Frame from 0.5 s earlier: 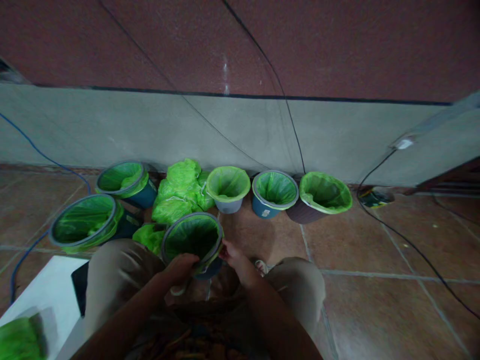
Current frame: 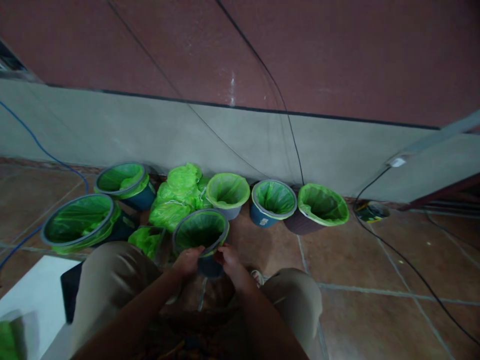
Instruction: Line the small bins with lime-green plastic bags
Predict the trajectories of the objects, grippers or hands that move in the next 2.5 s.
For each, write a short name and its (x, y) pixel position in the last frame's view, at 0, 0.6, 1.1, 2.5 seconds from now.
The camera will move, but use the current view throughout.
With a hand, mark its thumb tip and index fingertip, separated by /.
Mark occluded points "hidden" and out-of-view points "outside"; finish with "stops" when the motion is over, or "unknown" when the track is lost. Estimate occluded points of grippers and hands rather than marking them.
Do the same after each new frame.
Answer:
blue bin with grey rim and green liner: (201, 239) (202, 238) (196, 242) (185, 246)
left hand: (199, 262)/(206, 255) (193, 259)/(203, 245) (211, 253)/(213, 250) (209, 244)/(206, 245)

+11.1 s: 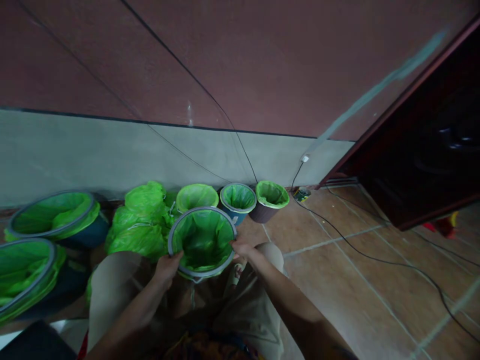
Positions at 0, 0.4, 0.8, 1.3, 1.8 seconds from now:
blue bin with grey rim and green liner: (203, 244) (227, 221) (267, 226) (292, 229) (292, 227)

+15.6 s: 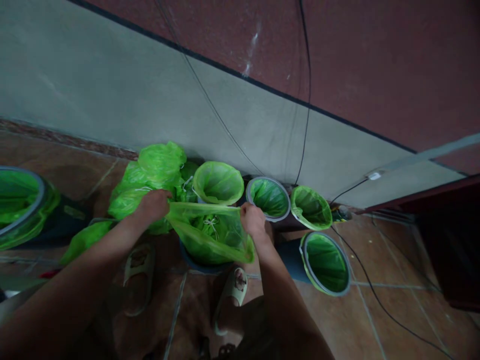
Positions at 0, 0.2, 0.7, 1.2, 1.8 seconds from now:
left hand: (166, 203)/(170, 198) (173, 201)/(172, 192) (204, 249)/(215, 243) (203, 237)/(204, 239) (197, 241)/(199, 242)
right hand: (242, 211)/(240, 213) (245, 210)/(244, 212) (243, 211)/(241, 213) (223, 227)/(221, 222) (213, 242)/(210, 245)

